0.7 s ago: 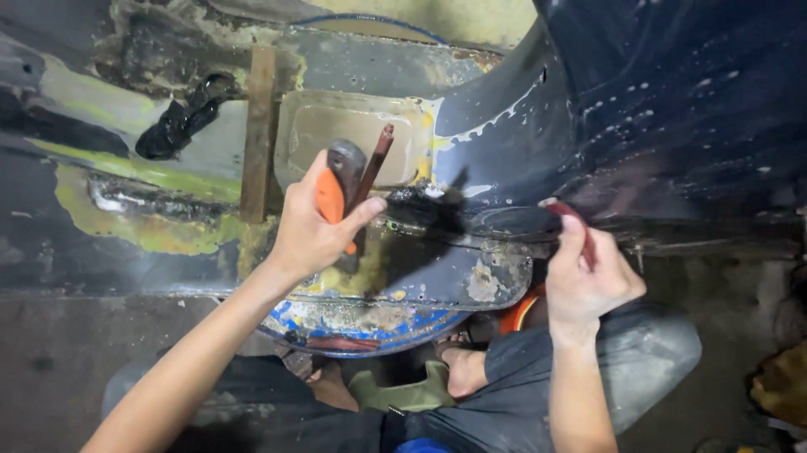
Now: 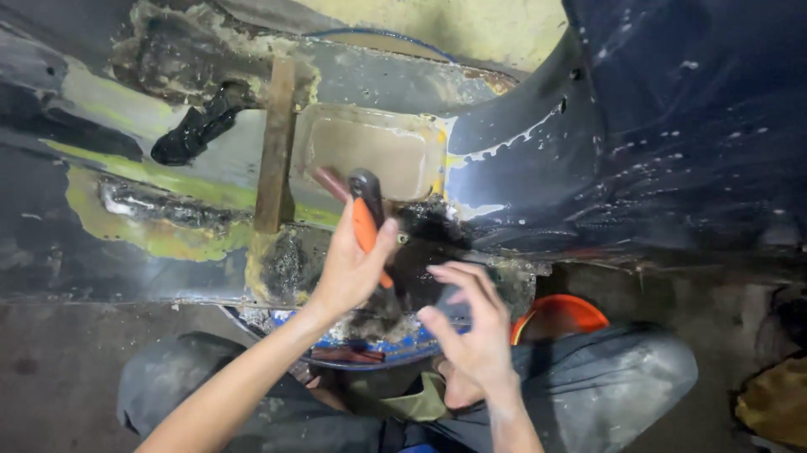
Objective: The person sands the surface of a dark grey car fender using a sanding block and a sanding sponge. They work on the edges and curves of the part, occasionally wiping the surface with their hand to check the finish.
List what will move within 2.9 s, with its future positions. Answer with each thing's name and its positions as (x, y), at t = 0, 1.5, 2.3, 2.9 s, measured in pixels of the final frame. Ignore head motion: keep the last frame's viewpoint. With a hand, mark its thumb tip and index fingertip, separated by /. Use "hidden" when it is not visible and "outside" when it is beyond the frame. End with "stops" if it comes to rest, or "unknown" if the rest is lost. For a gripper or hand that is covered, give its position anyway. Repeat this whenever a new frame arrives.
orange-handled paintbrush: (369, 239) (434, 216) (777, 155) outside
grey sanding block and red-brown stick bunch: (356, 194) (259, 200) (280, 197) (348, 198)
left hand: (392, 222)/(385, 216) (305, 210)/(291, 214) (319, 208)/(301, 218) (378, 210)/(353, 224)
right hand: (424, 309)/(432, 272) (427, 228)/(434, 237) (744, 163)/(765, 276) outside

